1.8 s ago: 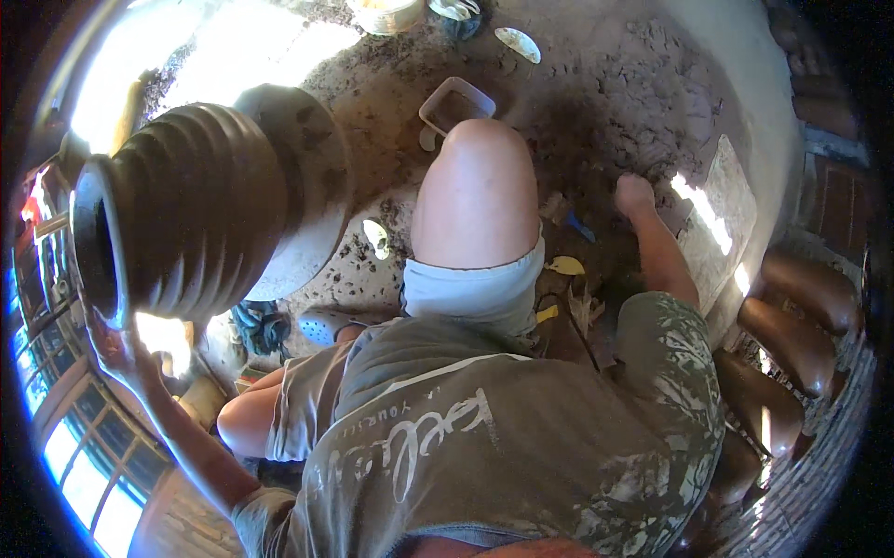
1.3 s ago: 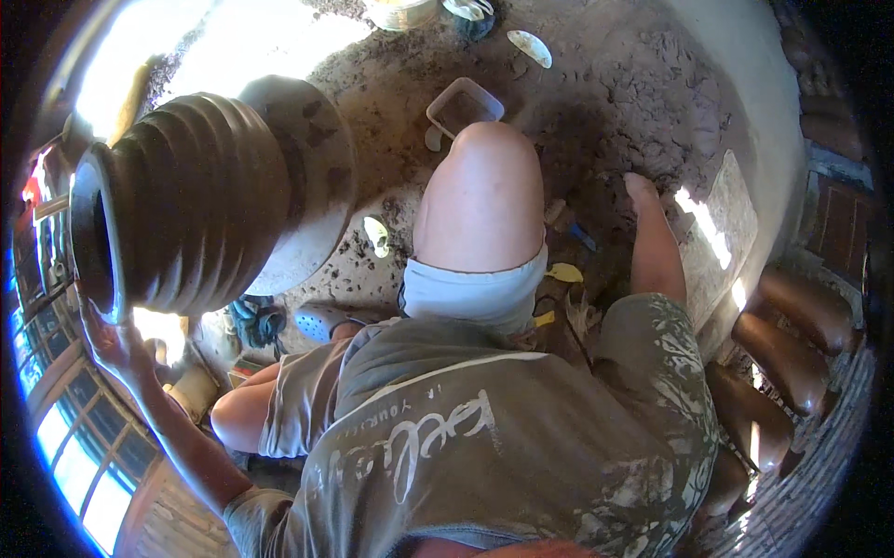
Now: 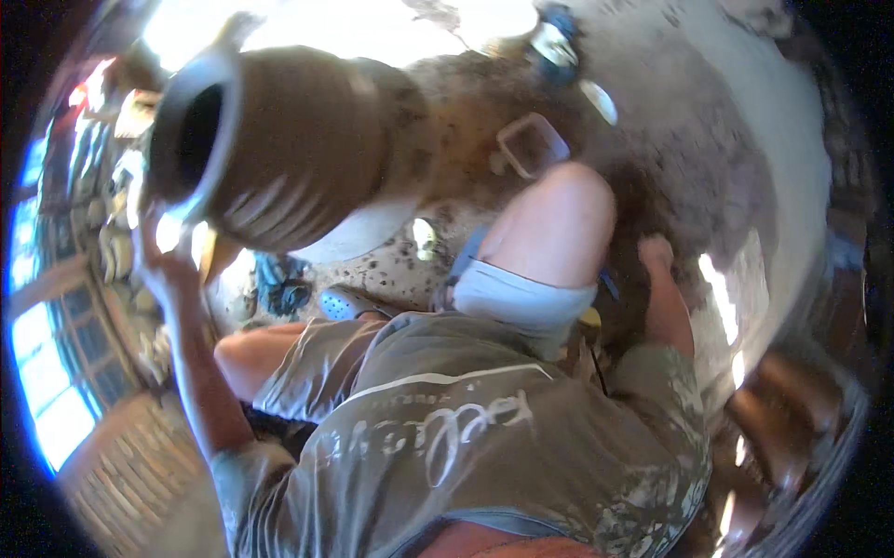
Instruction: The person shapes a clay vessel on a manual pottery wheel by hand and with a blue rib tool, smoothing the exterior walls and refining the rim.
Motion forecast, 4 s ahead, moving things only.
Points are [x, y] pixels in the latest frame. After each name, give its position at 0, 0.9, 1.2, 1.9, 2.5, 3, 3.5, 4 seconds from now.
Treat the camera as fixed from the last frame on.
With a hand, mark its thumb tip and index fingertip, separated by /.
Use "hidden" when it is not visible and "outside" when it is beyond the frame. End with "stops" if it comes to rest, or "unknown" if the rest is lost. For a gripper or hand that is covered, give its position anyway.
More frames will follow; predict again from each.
ribbed clay vessel: [265, 148] [249, 161] [249, 161] [249, 161] [246, 170] [289, 137] [290, 135] [282, 147]
round pottery wheel: [391, 160] [391, 160] [391, 160] [391, 160] [320, 247] [345, 221] [364, 206] [354, 221]
small lump of clay: hidden [319, 253] [290, 277] [303, 281] hidden hidden [191, 58] [195, 56]
left hand: [178, 222]/[152, 204] [308, 268]/[351, 235] [274, 297]/[323, 276] [295, 287]/[327, 269] [160, 253]/[182, 218] [188, 102]/[188, 98] [190, 54]/[191, 66] [199, 60]/[194, 65]
right hand: [645, 235]/[648, 244] [340, 282]/[312, 245] [317, 287]/[287, 273] [320, 297]/[301, 278] [326, 218]/[316, 193] [311, 196]/[305, 172] [209, 179]/[199, 170] [210, 183]/[205, 181]

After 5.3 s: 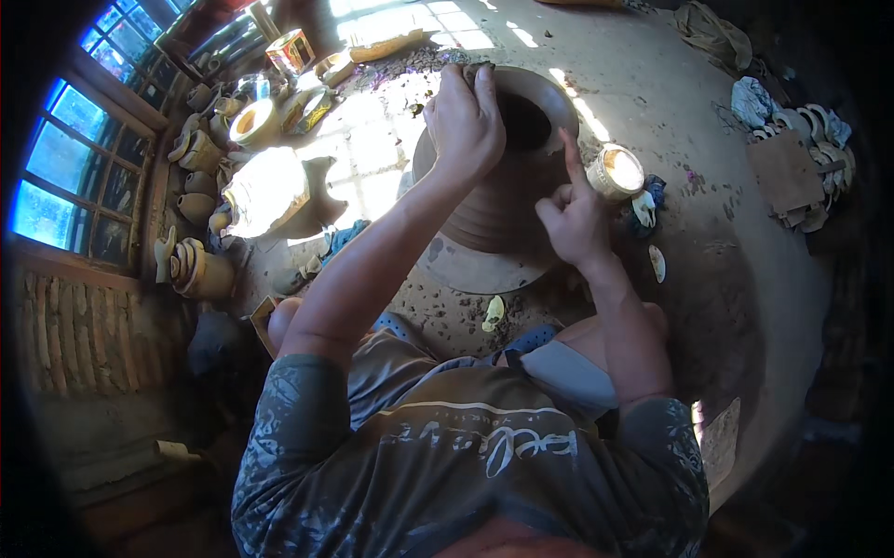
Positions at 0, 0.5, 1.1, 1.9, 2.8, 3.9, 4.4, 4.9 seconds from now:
ribbed clay vessel: [511, 160] [503, 151] [494, 168] [488, 177] [487, 175] [486, 162] stops
round pottery wheel: [482, 262] [460, 262] [459, 266] [450, 265] [444, 265] [406, 259] stops
small lump of clay: [475, 73] [450, 61] [413, 65] [429, 104] [432, 108] [501, 235] [516, 277] [510, 264]
left hand: [486, 71]/[471, 74] [462, 65]/[455, 67] [424, 78]/[423, 70] [433, 104]/[433, 104] [437, 106]/[434, 112] [497, 236]/[511, 255] [506, 261]/[532, 306] [523, 271]/[521, 293]
right hand: [550, 201]/[568, 128] [475, 216]/[477, 168] [493, 106]/[494, 104] [459, 131]/[487, 131] [510, 149]/[502, 152] [515, 254]/[509, 224] [516, 301]/[518, 267] [529, 286]/[529, 264]

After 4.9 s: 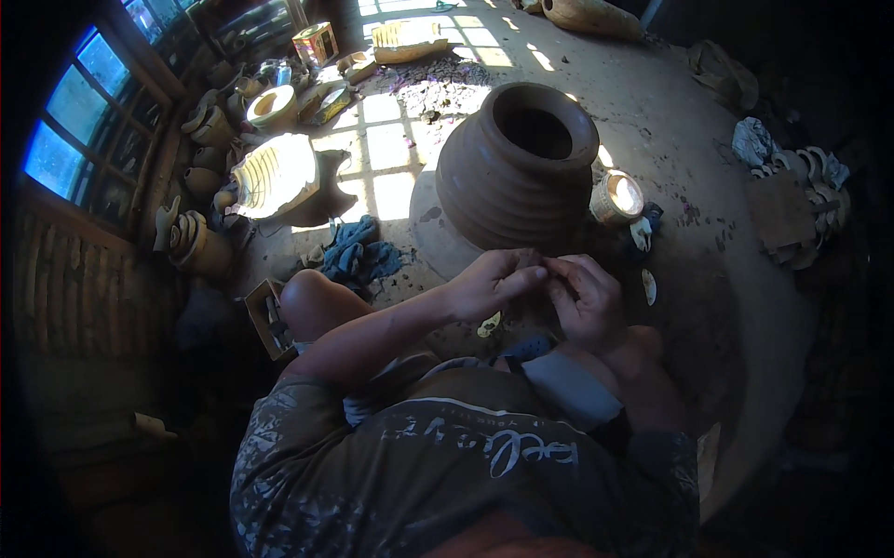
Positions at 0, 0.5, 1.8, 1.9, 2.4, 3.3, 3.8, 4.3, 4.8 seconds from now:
round pottery wheel: [447, 240] [447, 240] [483, 248] [489, 246] [506, 256] [495, 259] [484, 260] [486, 261] [474, 263]
small lump of clay: [529, 259] [519, 213] [530, 69] [524, 68] [481, 82] [463, 139] [455, 112] [464, 141] [460, 111]
left hand: [543, 266]/[536, 289] [517, 199]/[517, 214] [539, 78]/[545, 77] [537, 74]/[537, 75] [486, 72]/[487, 76] [471, 138]/[458, 127] [467, 116]/[454, 104] [480, 144]/[462, 131] [465, 110]/[466, 103]
right hand: [545, 282]/[548, 261] [553, 233]/[557, 219] [552, 173]/[553, 165] [584, 173]/[586, 166] [576, 205]/[591, 139] [563, 155]/[560, 143] [512, 110]/[514, 119] [490, 105]/[501, 116] [500, 145]/[520, 147]

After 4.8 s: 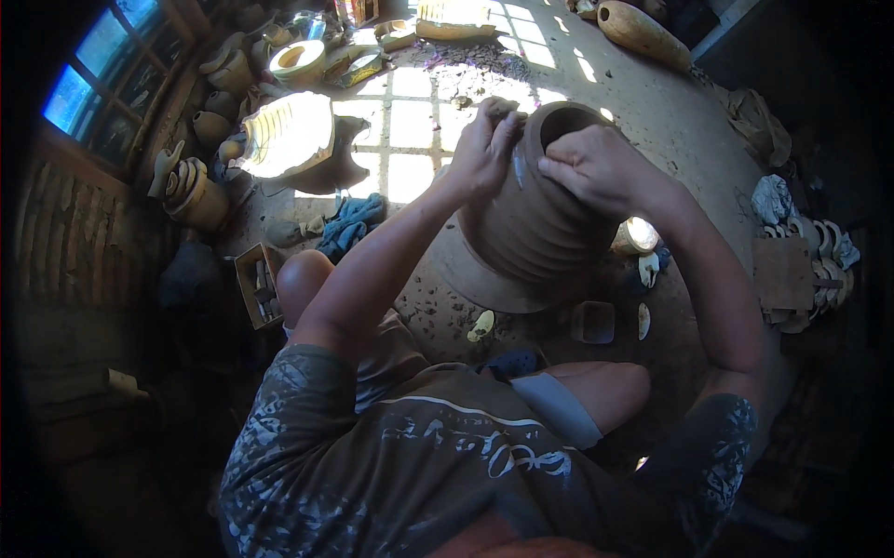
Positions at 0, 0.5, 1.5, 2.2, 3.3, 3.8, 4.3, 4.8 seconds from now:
ribbed clay vessel: [538, 198] [557, 191] [556, 186] [555, 175] [556, 185] [553, 188] [560, 187] [561, 196]
round pottery wheel: [489, 282] [499, 279] [502, 275] [482, 258] [504, 282] stops
small lump of clay: [507, 114] [500, 136] [494, 125] [553, 250] [512, 155] [509, 130] [499, 121] [507, 132]
left hand: [513, 115]/[515, 106] [513, 142]/[495, 122] [520, 134]/[515, 124] [566, 252]/[561, 260] [528, 157]/[512, 137] [521, 131]/[509, 123] [516, 125]/[503, 116] [524, 132]/[511, 126]
right hand: [546, 166]/[565, 172] [550, 113]/[560, 127] [607, 225]/[619, 216] [579, 273]/[579, 254] [547, 111]/[561, 133] [550, 143]/[564, 156] [571, 107]/[572, 114] [546, 103]/[557, 125]

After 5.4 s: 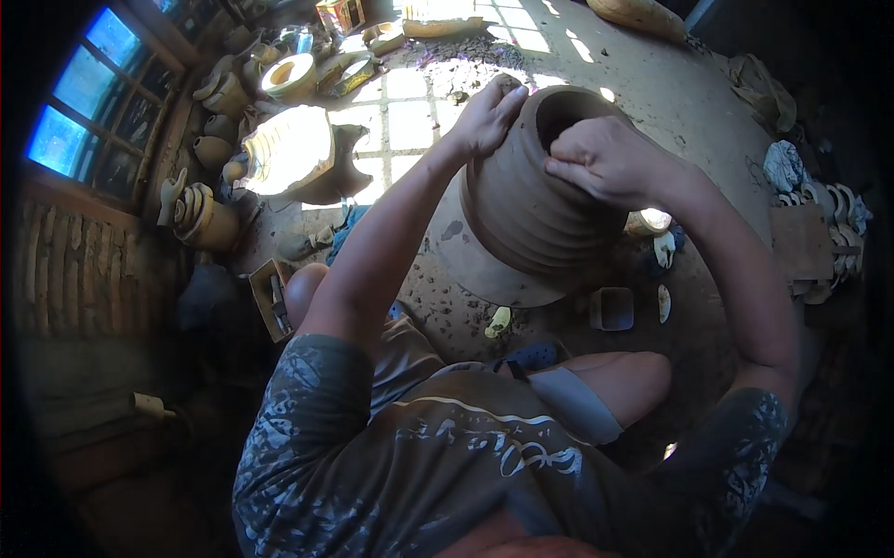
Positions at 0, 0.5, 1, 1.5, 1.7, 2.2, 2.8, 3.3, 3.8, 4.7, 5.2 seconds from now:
round pottery wheel: [494, 273] [495, 274] [509, 280] [474, 265] [470, 258] [459, 256] [503, 289] [507, 286] [497, 293] [502, 282] [497, 279]
small lump of clay: [508, 88] [493, 93] [476, 158] [519, 231] [529, 236] [544, 262] [462, 153] [495, 172] [452, 131] [497, 127] [498, 100]
left hand: [524, 87]/[527, 94] [510, 88]/[504, 99] [495, 155]/[478, 141] [535, 240]/[520, 206] [545, 246]/[532, 216] [545, 258]/[554, 289] [484, 151]/[490, 144] [513, 180]/[487, 142] [471, 133]/[483, 132] [515, 129]/[500, 119] [513, 103]/[518, 101]
right hand: [552, 166]/[579, 168] [636, 226]/[642, 158] [581, 248]/[611, 169] [585, 226]/[636, 162] [570, 231]/[615, 162] [545, 282]/[553, 245] [599, 255]/[598, 246] [595, 276]/[596, 260] [595, 279]/[594, 277] [558, 180]/[560, 178] [567, 196]/[569, 189]

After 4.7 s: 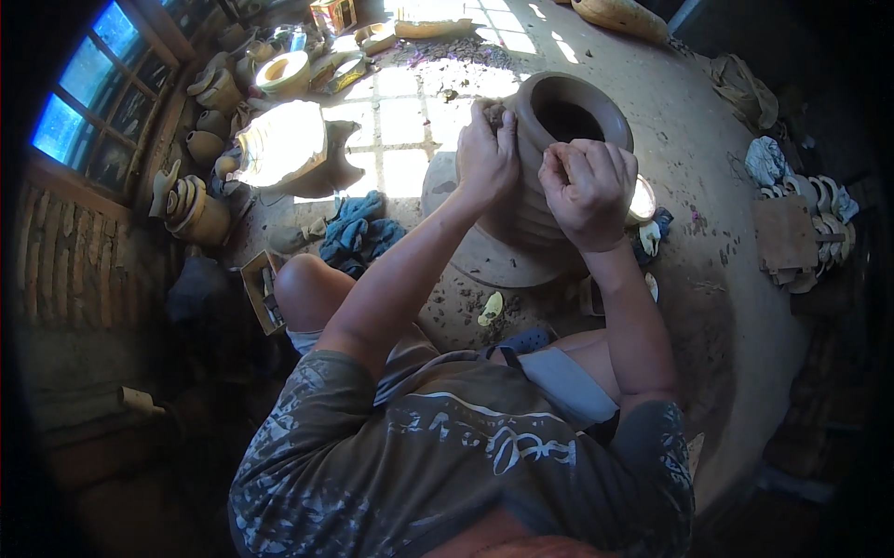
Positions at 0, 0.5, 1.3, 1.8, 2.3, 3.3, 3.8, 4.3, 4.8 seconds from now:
round pottery wheel: [500, 257] [495, 255] [508, 256] [524, 257] [476, 222] [499, 255] stops
small lump of clay: [493, 113] [493, 89] [477, 120] [499, 163] [499, 186] [477, 150] [510, 173] [491, 134] [479, 94]
left hand: [510, 114]/[496, 106] [508, 91]/[512, 91] [495, 117]/[485, 107] [510, 161]/[487, 137] [501, 183]/[503, 165] [490, 151]/[489, 133] [523, 178]/[507, 149] [502, 132]/[489, 114] [494, 95]/[493, 90]
right hand: [553, 155]/[555, 153] [561, 169]/[563, 162] [602, 204]/[628, 144] [579, 216]/[624, 154] [528, 220]/[554, 166] [635, 160]/[625, 153] [606, 168]/[607, 156] [559, 145]/[562, 142] [581, 169]/[581, 162]

